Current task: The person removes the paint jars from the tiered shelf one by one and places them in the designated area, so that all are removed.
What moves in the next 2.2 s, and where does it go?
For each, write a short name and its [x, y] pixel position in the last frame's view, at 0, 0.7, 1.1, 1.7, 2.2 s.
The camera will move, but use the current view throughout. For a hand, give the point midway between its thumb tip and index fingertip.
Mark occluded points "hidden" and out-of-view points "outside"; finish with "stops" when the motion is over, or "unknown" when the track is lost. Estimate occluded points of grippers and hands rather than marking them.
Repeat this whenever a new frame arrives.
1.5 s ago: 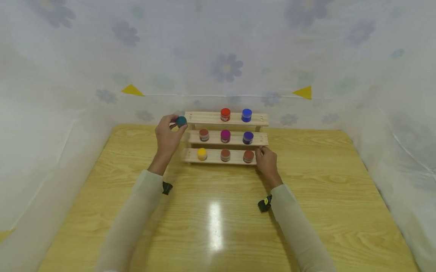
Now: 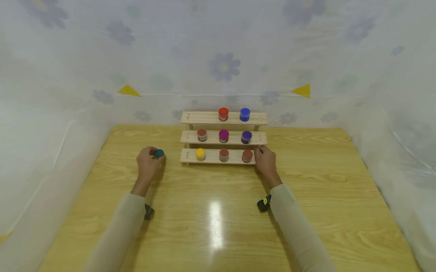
left hand: [163, 153] [163, 154] [162, 146] [179, 125] [204, 115]

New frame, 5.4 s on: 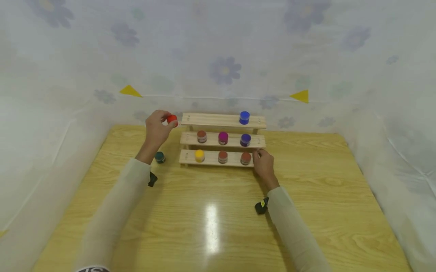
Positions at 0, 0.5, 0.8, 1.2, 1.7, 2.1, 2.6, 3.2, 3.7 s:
red paint jar: [172, 120] [152, 136] [145, 145] [145, 151] [147, 155] stops
left hand: [176, 118] [155, 133] [149, 142] [149, 149] [151, 152] [151, 153] [149, 148] [157, 125] [186, 112]

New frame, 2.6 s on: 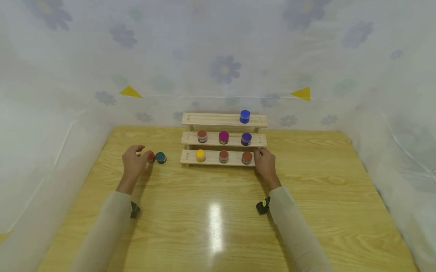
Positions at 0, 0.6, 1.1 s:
left hand: [149, 149] [157, 125] [186, 112]

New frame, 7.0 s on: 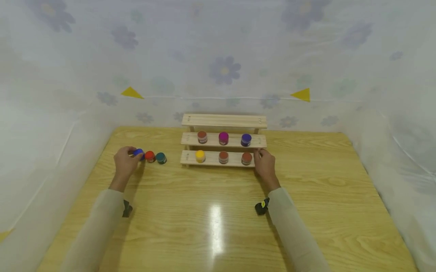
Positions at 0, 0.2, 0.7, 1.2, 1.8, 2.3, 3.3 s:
left hand: [141, 152] [141, 153] [140, 152] [150, 138] [178, 127] [201, 131] unknown

